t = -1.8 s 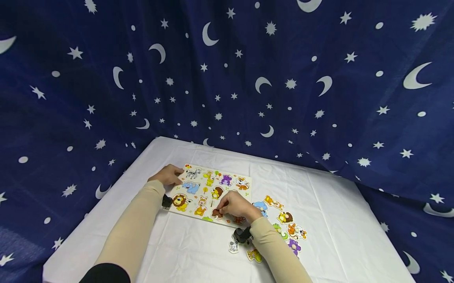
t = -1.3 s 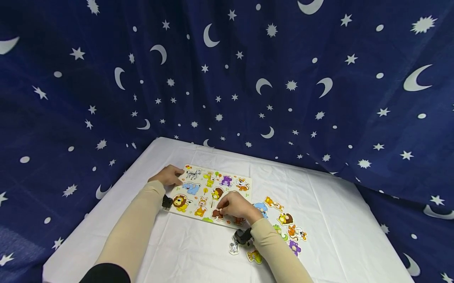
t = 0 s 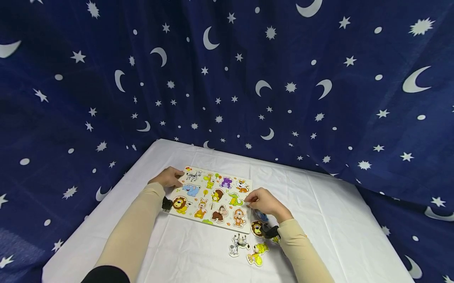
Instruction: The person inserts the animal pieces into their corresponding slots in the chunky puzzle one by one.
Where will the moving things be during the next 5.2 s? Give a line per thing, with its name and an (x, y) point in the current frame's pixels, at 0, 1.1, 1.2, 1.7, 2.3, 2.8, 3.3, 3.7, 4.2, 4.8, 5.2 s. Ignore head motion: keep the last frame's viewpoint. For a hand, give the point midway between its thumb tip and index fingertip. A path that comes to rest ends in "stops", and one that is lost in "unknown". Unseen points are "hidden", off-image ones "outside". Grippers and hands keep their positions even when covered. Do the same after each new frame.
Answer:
lion puzzle piece: (260, 229) (260, 229) (260, 229) (261, 230) (260, 230) (260, 229) (255, 226) (247, 223) (236, 219) (223, 216) (210, 215)
right hand: (253, 206) (266, 226) (265, 228) (266, 233) (266, 234) (265, 232) (260, 229) (252, 226) (241, 223) (226, 218) (214, 217)

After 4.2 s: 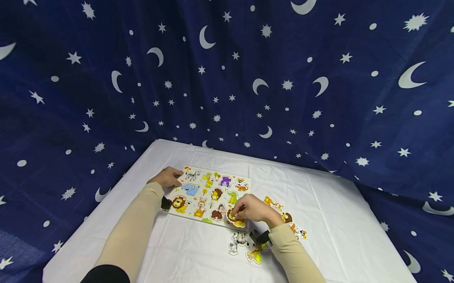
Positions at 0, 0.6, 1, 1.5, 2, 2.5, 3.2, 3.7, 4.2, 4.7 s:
lion puzzle piece: (235, 218) (222, 214) (209, 214) (198, 212) (190, 208) (185, 206) (181, 205) stops
right hand: (239, 221) (224, 216) (213, 216) (201, 213) (193, 210) (188, 208) (182, 207) stops

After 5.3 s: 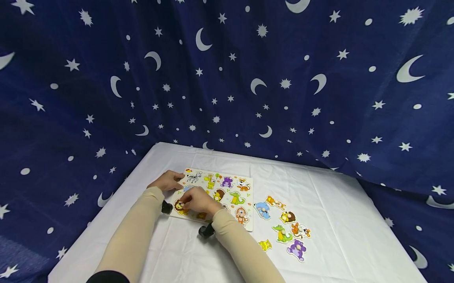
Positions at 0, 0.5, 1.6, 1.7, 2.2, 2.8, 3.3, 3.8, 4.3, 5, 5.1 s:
orange tiger puzzle piece: (299, 230) (299, 230) (299, 230) (299, 230) (299, 230) (299, 230) (297, 230) (298, 230) (297, 226) (290, 217) (289, 215)
right hand: (184, 207) (201, 202) (259, 201) (265, 203) (288, 215) (306, 231) (306, 233) (306, 234) (307, 230) (298, 220) (296, 218)

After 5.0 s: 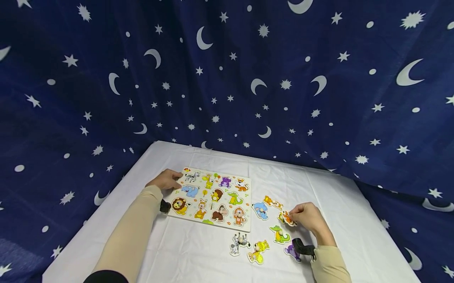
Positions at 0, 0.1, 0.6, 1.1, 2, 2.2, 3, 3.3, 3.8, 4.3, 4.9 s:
orange tiger puzzle piece: (289, 218) (288, 215) (279, 207) (267, 198) (254, 190) (252, 190) (246, 187) (243, 186) stops
right hand: (296, 221) (294, 218) (283, 208) (271, 197) (258, 188) (256, 188) (251, 185) (249, 186) (247, 185) stops

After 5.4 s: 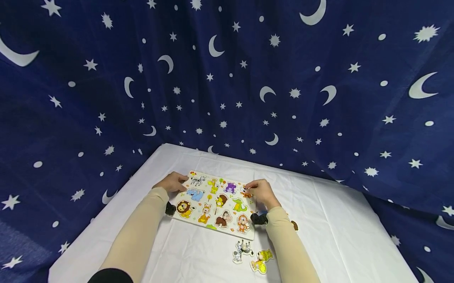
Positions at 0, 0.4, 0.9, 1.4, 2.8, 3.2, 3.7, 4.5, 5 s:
orange-yellow kangaroo puzzle piece: (275, 209) (275, 209) (275, 209) (275, 209) (273, 206) (265, 204) (257, 207) (242, 208) (231, 209)
right hand: (252, 191) (265, 187) (281, 200) (285, 209) (282, 208) (273, 205) (263, 205) (245, 206) (235, 207)

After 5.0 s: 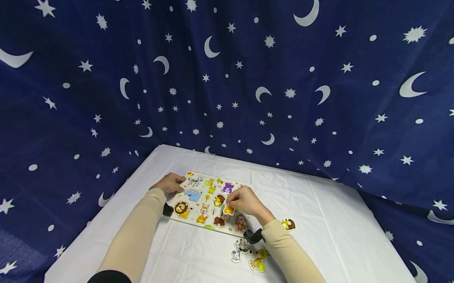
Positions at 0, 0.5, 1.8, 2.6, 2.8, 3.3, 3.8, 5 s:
orange-yellow kangaroo puzzle piece: (229, 208) (221, 209) (204, 215) stops
right hand: (232, 206) (224, 206) (206, 213) (204, 216) (204, 216) (203, 217) (206, 215) (250, 205)

